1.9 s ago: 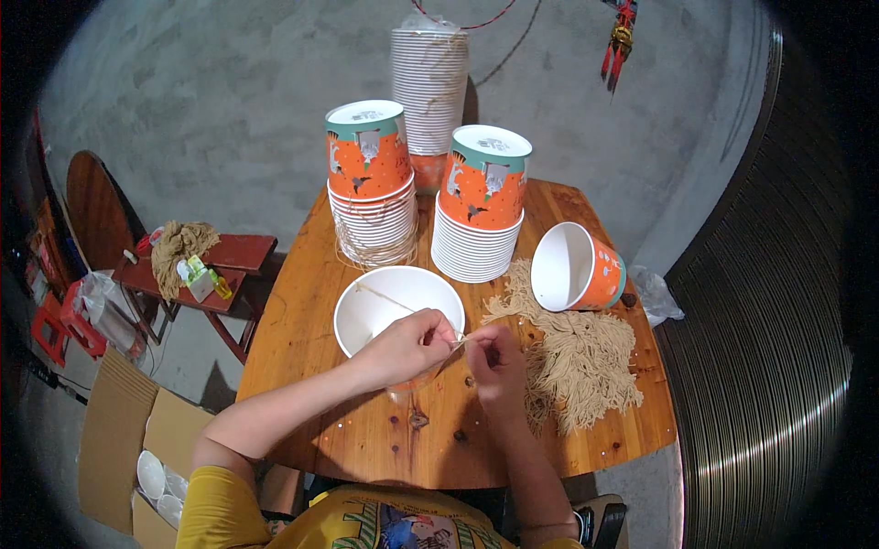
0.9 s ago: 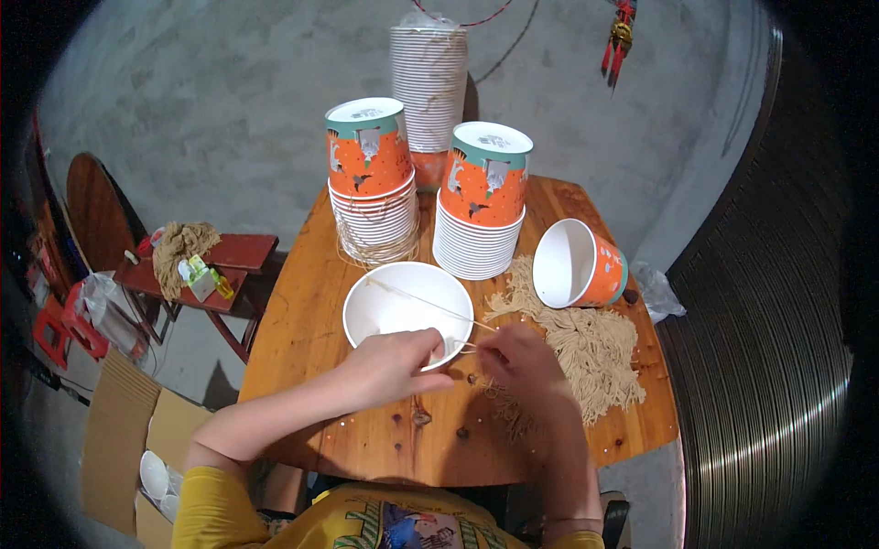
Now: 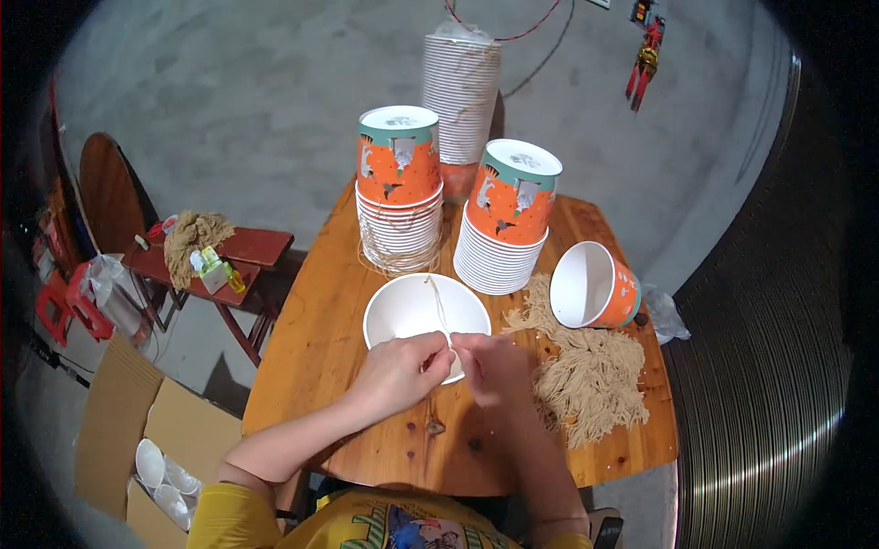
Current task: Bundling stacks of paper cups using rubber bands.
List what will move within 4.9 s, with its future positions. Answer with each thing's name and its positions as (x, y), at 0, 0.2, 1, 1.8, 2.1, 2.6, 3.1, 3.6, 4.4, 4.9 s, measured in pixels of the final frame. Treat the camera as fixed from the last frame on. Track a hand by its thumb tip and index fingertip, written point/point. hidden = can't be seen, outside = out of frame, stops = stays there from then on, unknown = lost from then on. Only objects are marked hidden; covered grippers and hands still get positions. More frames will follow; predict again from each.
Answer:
orange printed paper bucket: (426, 324) (423, 323) (438, 337) (394, 388) (399, 397) (375, 390) (401, 82) (392, 113) (402, 127) (406, 150)
piece of twine: (442, 314) (445, 315) (460, 328) hidden hidden hidden hidden hidden hidden hidden
left hand: (448, 354)/(439, 358) (442, 362)/(433, 366) (439, 396)/(432, 393) (385, 343)/(387, 334) (381, 343)/(379, 343) (348, 290)/(357, 302) (316, 230)/(334, 226) (333, 262)/(347, 263) (394, 103)/(363, 89) (394, 149)/(389, 124)
right hand: (456, 355)/(456, 338) (463, 357)/(455, 345) (483, 338)/(484, 330) (469, 371)/(468, 362) (476, 373)/(476, 368) (463, 402)/(457, 401) (454, 126)/(445, 138) (440, 143)/(438, 159) (448, 168)/(448, 161) (511, 267)/(504, 259)

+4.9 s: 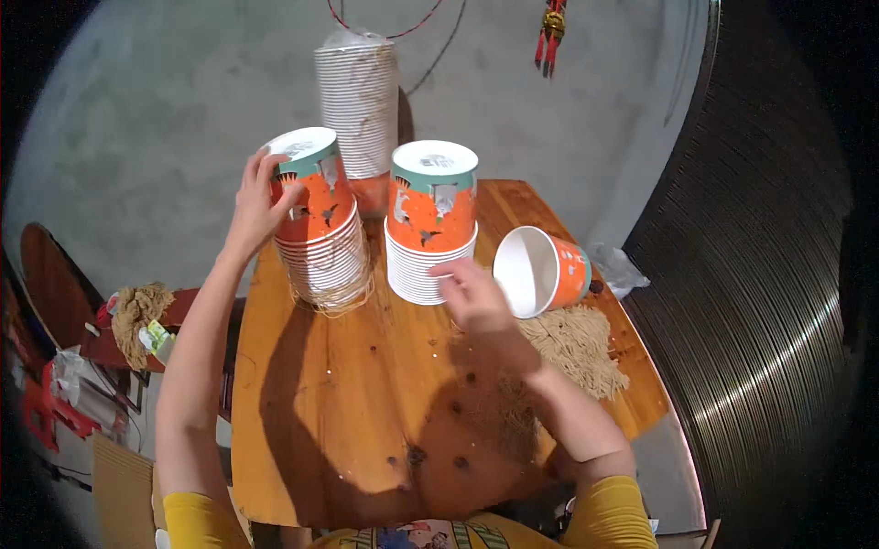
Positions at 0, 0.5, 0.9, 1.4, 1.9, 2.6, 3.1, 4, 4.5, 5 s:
orange printed paper bucket: (541, 273) (539, 269) (512, 270) (400, 341) (392, 352) (394, 359) (394, 359) (385, 355) stops
piece of twine: hidden hidden hidden hidden hidden (442, 424) (413, 445) (418, 400) (421, 399) hidden
left hand: (298, 186)/(287, 160) (454, 331)/(472, 300) (489, 332)/(509, 300) (401, 396)/(408, 385) (417, 413)/(419, 386) (396, 451)/(391, 453) (415, 453)/(405, 447) (396, 405)/(414, 383) (399, 410)/(423, 385) (412, 393)/(408, 389)
right hand: (445, 280)/(436, 273) (544, 309)/(537, 299) (551, 315)/(549, 308) (512, 369)/(499, 358) (474, 393)/(474, 386) (498, 403)/(501, 402) (415, 448)/(410, 448) (420, 414)/(433, 416) (422, 409)/(432, 412) (422, 405)/(429, 408)

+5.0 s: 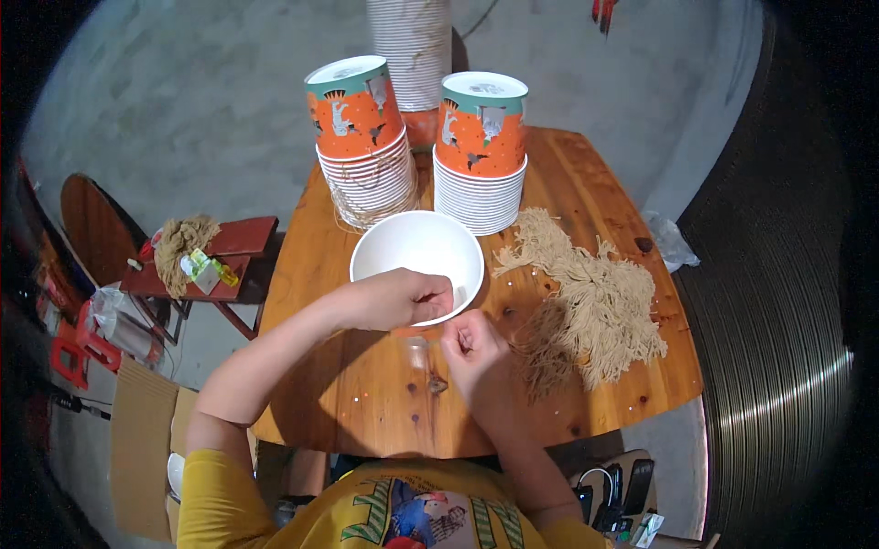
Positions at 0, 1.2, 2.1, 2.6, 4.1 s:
piece of twine: hidden (455, 306) (470, 302) (470, 298) (474, 307)
left hand: (442, 313)/(439, 311) (452, 320)/(450, 318) (460, 309)/(467, 309) (467, 299)/(470, 299) (462, 307)/(468, 299)
right hand: (451, 329)/(458, 331) (458, 282)/(456, 295) (477, 296)/(481, 301) (468, 292)/(474, 288) (491, 299)/(484, 304)

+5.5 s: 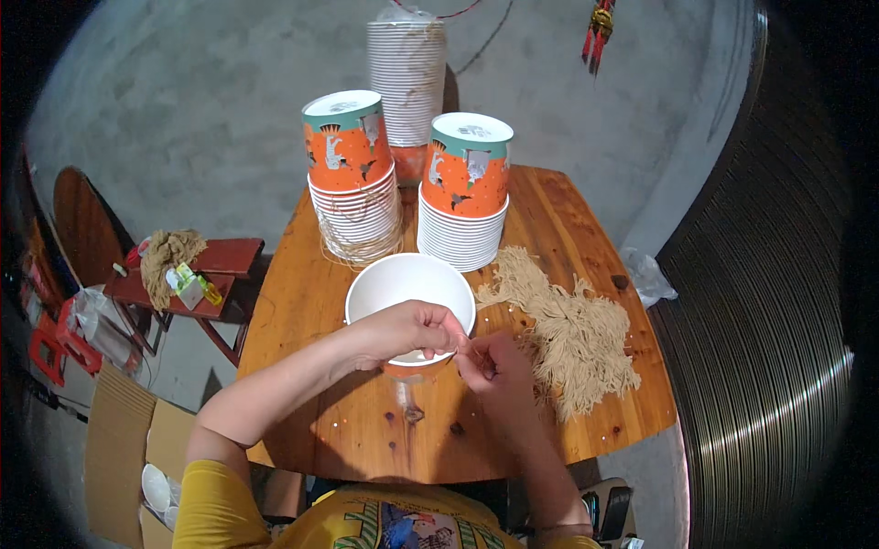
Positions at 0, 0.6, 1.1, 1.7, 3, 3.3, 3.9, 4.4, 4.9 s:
piece of twine: (460, 349) (461, 348) (444, 350) (458, 343) (452, 342) (461, 344) (448, 329) (461, 347) (458, 341)
left hand: (454, 344)/(460, 347) (453, 347)/(458, 347) (445, 336)/(454, 332) (447, 341)/(457, 324) (441, 344)/(444, 319) (445, 341)/(445, 317) (448, 341)/(443, 315) (450, 340)/(446, 316) (444, 342)/(444, 330)
right hand: (462, 360)/(471, 350) (455, 355)/(464, 355) (447, 358)/(448, 349) (450, 351)/(462, 345) stops

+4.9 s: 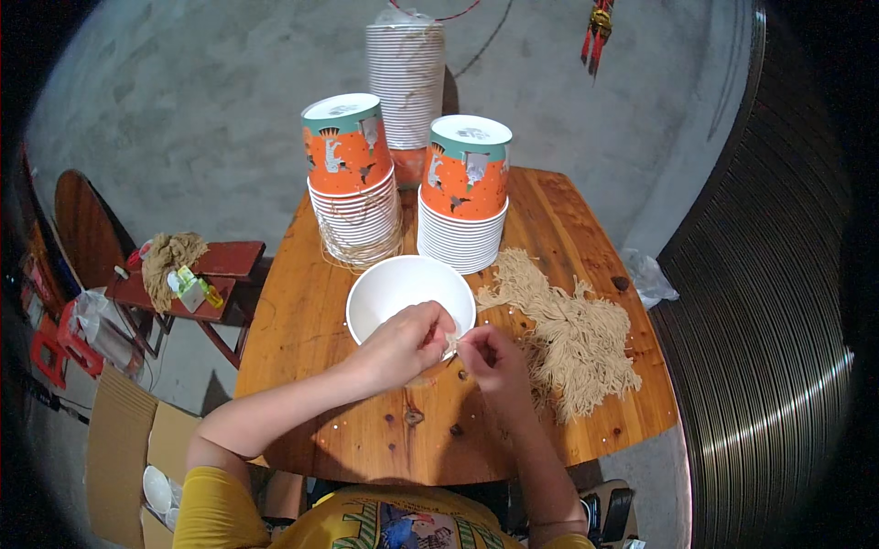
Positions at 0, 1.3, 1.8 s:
left hand: (442, 345)/(442, 332) (461, 347)/(459, 340) (434, 355)/(422, 342)
right hand: (460, 348)/(465, 346) (463, 351)/(471, 357) (479, 367)/(478, 361)

